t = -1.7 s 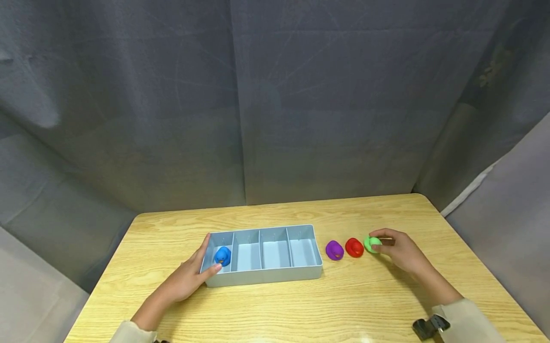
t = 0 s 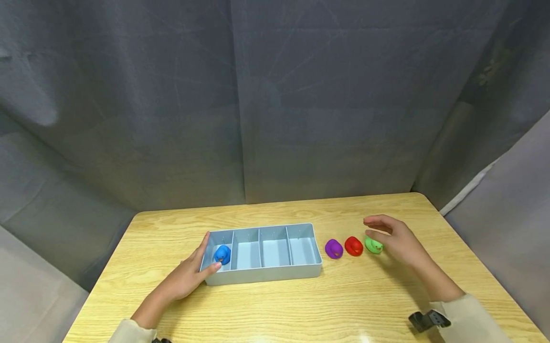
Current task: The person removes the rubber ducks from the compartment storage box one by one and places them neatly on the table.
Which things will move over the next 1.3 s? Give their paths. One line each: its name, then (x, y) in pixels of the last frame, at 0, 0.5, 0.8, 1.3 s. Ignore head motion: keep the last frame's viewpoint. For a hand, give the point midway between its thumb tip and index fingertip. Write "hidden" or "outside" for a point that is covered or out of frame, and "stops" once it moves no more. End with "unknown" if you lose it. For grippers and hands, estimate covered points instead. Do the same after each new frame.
right hand: (369, 224) (356, 224) (346, 226) (331, 229)

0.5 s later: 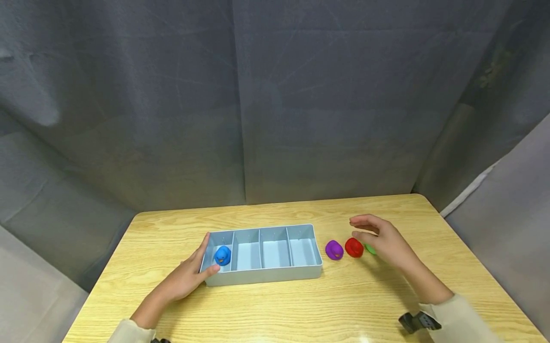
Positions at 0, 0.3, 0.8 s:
right hand: (356, 226) (346, 228) (331, 230)

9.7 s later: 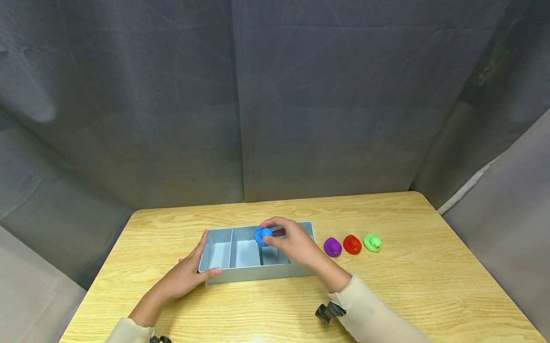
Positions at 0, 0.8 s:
blue rubber duck: (263, 236) (303, 234)
right hand: (270, 233) (308, 231)

